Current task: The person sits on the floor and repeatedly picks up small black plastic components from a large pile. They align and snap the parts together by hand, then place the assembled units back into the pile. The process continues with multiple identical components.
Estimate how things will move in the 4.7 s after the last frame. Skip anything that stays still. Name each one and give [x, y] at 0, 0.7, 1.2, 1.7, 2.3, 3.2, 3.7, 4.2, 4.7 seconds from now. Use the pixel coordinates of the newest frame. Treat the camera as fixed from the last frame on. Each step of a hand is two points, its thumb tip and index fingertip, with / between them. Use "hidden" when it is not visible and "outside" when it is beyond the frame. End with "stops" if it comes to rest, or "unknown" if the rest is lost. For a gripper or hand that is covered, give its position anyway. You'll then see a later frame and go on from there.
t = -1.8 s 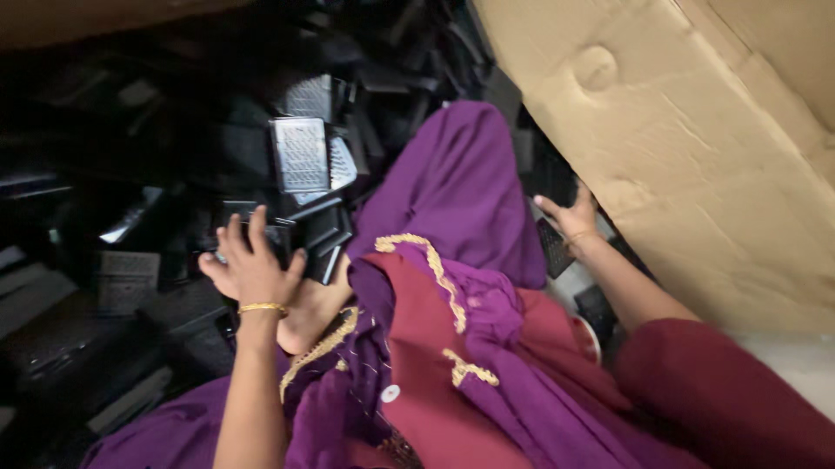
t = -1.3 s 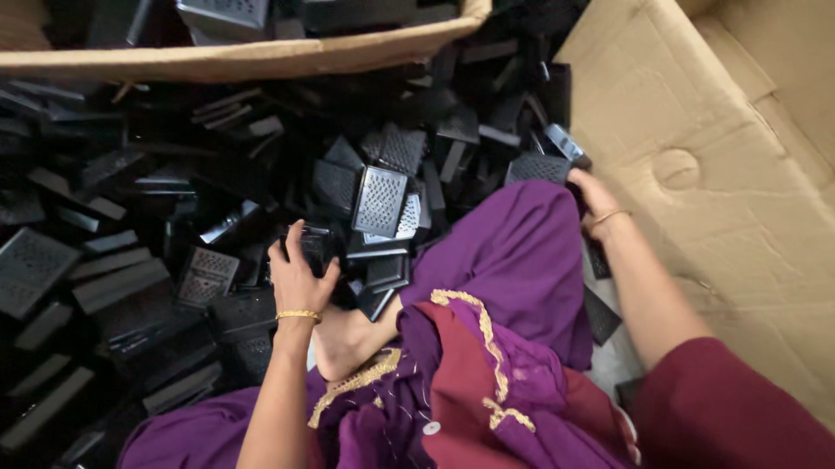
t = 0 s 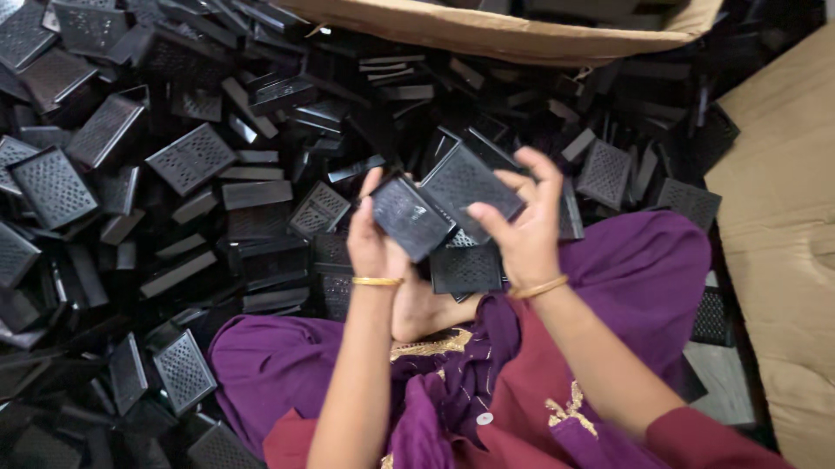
black perforated plastic tray: [411, 218] [411, 236] [422, 252] [403, 241] [410, 262] hidden hidden hidden hidden
black perforated plastic cover: [468, 191] [436, 231] [429, 251] [409, 238] [412, 253] hidden hidden hidden hidden
black perforated plastic tray: hidden hidden hidden [410, 214] [410, 214] [400, 222] [438, 230] [424, 238] [422, 245]
black perforated plastic cover: hidden hidden hidden hidden hidden hidden [483, 219] [444, 230] [438, 238]
left hand: [363, 200]/[378, 168] [378, 204]/[412, 180] [396, 202]/[432, 207] [359, 206]/[388, 208] [360, 226]/[363, 247] [384, 210]/[372, 186] [421, 215]/[428, 193] [389, 208]/[401, 194] [387, 209]/[416, 196]
right hand: [474, 211]/[509, 167] [425, 263]/[449, 204] [434, 277]/[429, 239] [420, 279]/[419, 237] [431, 272]/[429, 243] [438, 259]/[431, 241] [485, 213]/[491, 175] [443, 261]/[464, 203] [441, 275]/[446, 224]

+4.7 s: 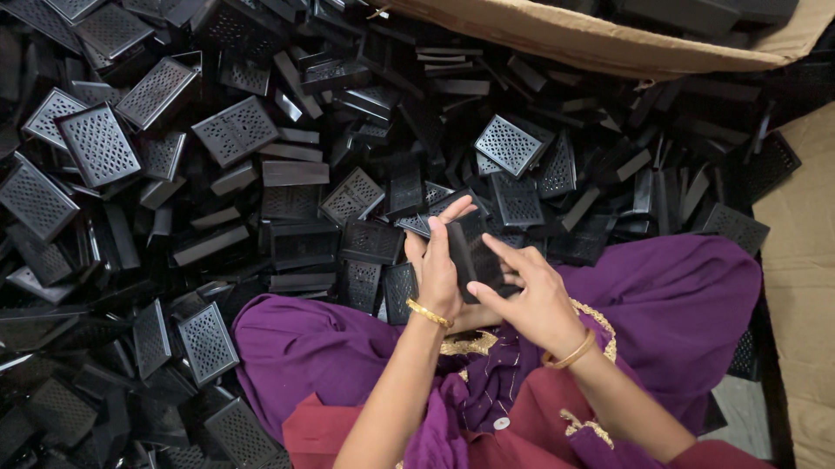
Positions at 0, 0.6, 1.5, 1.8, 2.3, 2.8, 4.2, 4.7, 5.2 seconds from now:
black perforated plastic tray: [461, 258] [430, 266] hidden hidden hidden hidden hidden hidden hidden
black perforated plastic cover: [479, 253] [434, 255] hidden hidden hidden hidden hidden hidden hidden
black perforated plastic tray: hidden hidden [391, 229] [373, 251] [420, 263] [429, 249] hidden hidden hidden
black perforated plastic cover: hidden hidden [446, 240] [427, 217] [442, 245] [439, 245] hidden hidden hidden
black perforated plastic cover: hidden hidden [478, 213] [478, 213] [478, 213] [478, 213] [478, 213] [468, 214] [440, 230]
left hand: [430, 217]/[459, 206] [370, 223]/[403, 235] [346, 223]/[342, 198] [331, 229]/[357, 210] [391, 213]/[419, 205] [399, 210]/[429, 197] [377, 203]/[399, 197] [373, 214]/[392, 204] [382, 203]/[419, 193]
right hand: [477, 292]/[487, 239] [450, 285]/[467, 265] [467, 264]/[437, 232] [451, 227]/[451, 211] [440, 276]/[452, 210] [436, 278]/[448, 220] [541, 164]/[549, 148] [463, 227]/[472, 206] [435, 263]/[451, 209]

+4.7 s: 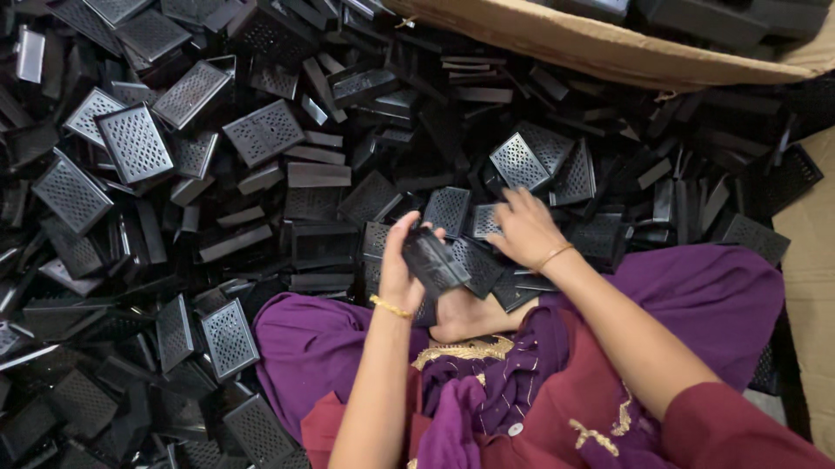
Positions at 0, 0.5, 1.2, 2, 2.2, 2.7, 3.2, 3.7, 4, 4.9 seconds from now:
black perforated plastic tray: [432, 261] [445, 251] [460, 260] [464, 255] [539, 98] hidden hidden hidden hidden hidden
black perforated plastic cover: [492, 221] [468, 236] [472, 256] [473, 254] [545, 96] hidden hidden hidden hidden hidden
black perforated plastic tray: hidden [543, 147] [543, 147] [543, 147] [537, 146] [526, 144] [477, 215] [449, 237] [406, 235] [434, 250]
black perforated plastic cover: hidden hidden hidden hidden hidden hidden hidden hidden [475, 221] [459, 247]
left hand: [401, 219]/[419, 210] [412, 209]/[447, 200] [435, 212]/[470, 206] [424, 213]/[458, 209] [395, 214]/[426, 202] [441, 231]/[451, 227] [456, 217]/[454, 203] [443, 232]/[431, 210] [396, 239]/[383, 199] [403, 217]/[428, 197]
right hand: [487, 234]/[497, 214] [464, 267]/[479, 215] [465, 289]/[476, 237] [470, 293]/[477, 241] [571, 107]/[554, 101] [528, 182]/[525, 121] [481, 238]/[476, 192] [467, 237]/[472, 205] [469, 259]/[464, 233] [447, 250]/[459, 216]

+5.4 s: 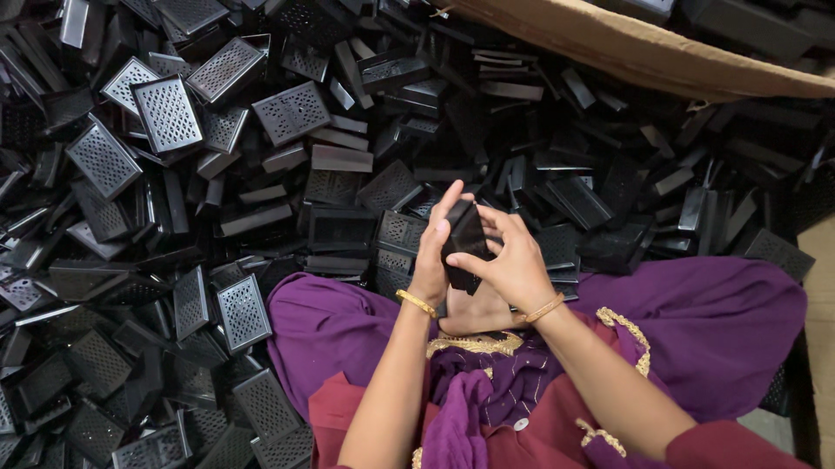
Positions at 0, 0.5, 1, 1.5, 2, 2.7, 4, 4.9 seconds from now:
black perforated plastic tray: [457, 248] [455, 240] [443, 234] hidden hidden hidden hidden hidden
black perforated plastic cover: [468, 242] [459, 234] [448, 229] hidden hidden hidden hidden hidden
black perforated plastic tray: hidden hidden hidden hidden [460, 217] [428, 237] [466, 255] [454, 219]
black perforated plastic cover: hidden hidden hidden hidden hidden [512, 195] [481, 247] [457, 210]
left hand: [440, 220]/[458, 184] [415, 211]/[431, 202] [400, 212]/[425, 203] [417, 221]/[429, 212] [470, 215]/[470, 201] [384, 216]/[411, 189] [438, 219]/[471, 209] [403, 223]/[427, 221]
right hand: [454, 261]/[478, 206] [456, 262]/[470, 222] [478, 252]/[476, 222] [522, 198]/[524, 136] [488, 227]/[475, 204] [514, 212]/[521, 196] [469, 262]/[485, 220] [485, 233]/[483, 203]

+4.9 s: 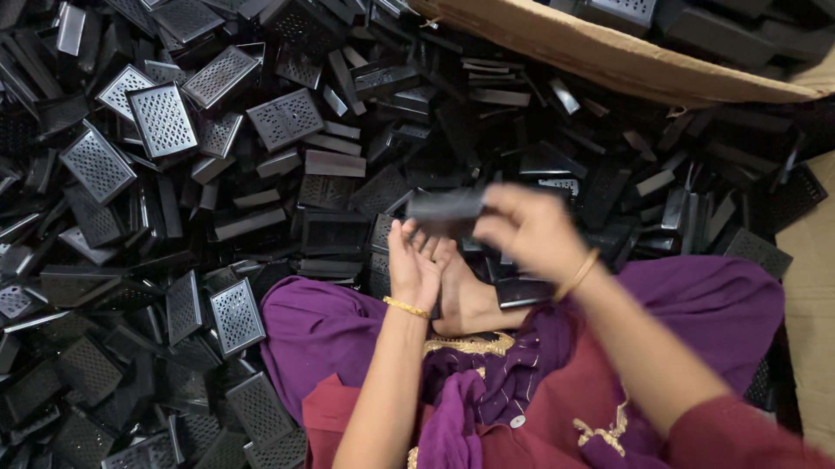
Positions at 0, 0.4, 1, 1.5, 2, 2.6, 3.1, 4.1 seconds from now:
black perforated plastic tray: hidden hidden [471, 240] [465, 229] [462, 242] [452, 239] [442, 205] [447, 240]
black perforated plastic cover: hidden hidden [541, 193] [487, 247] [485, 252] [486, 271] [492, 234] [465, 263]
left hand: [396, 222]/[419, 220] [458, 230]/[458, 214] [471, 246]/[462, 236] [459, 224]/[462, 228] [456, 227]/[457, 234] [436, 218]/[440, 226] [424, 212]/[427, 207] [411, 213]/[444, 203]
right hand: [476, 228]/[473, 199] [524, 201]/[524, 170] [564, 184]/[562, 171] [470, 248]/[478, 208] [460, 255]/[489, 200] [461, 262]/[472, 219] [515, 230]/[485, 219] [457, 269]/[488, 216]

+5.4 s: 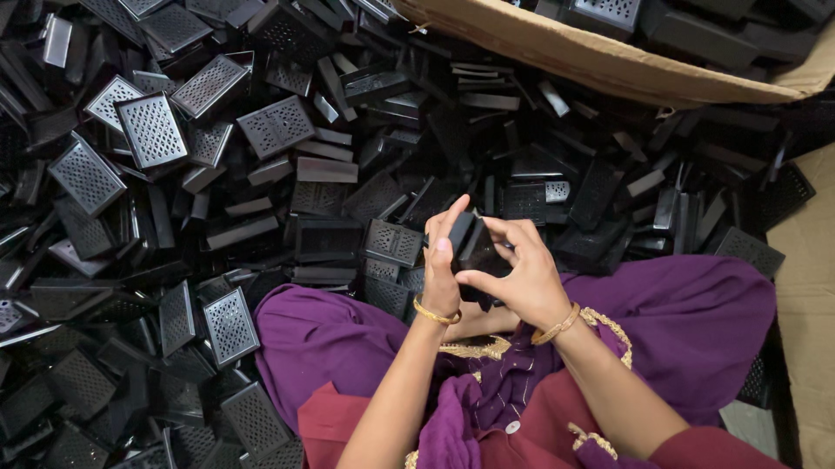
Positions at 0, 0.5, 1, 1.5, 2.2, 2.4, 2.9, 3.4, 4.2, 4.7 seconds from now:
black perforated plastic tray: [462, 240] [464, 239] [464, 255] [439, 250] hidden hidden hidden hidden hidden hidden
black perforated plastic cover: [479, 248] [479, 244] [472, 257] [444, 243] hidden hidden hidden hidden hidden hidden
black perforated plastic tray: hidden hidden hidden hidden [445, 234] [446, 228] [418, 260] [433, 255] [455, 269] [461, 276]
black perforated plastic cover: [526, 202] [526, 202] [526, 202] [526, 202] [526, 202] [526, 202] [520, 207] [477, 255] [468, 264] [472, 273]
left hand: [443, 238]/[464, 201] [449, 239]/[471, 202] [447, 223]/[459, 208] [393, 221]/[414, 218] [378, 242]/[395, 237] [386, 240]/[401, 233] [377, 234]/[410, 208] [388, 229]/[427, 210] [426, 236]/[449, 208] [458, 239]/[469, 239]
right hand: [462, 278]/[481, 220] [460, 274]/[478, 214] [455, 271]/[496, 188] [470, 273]/[465, 240] [448, 258]/[444, 225] [447, 253]/[444, 240] [530, 199]/[539, 182] [464, 274]/[473, 249] [454, 288]/[471, 234] [460, 295]/[476, 244]

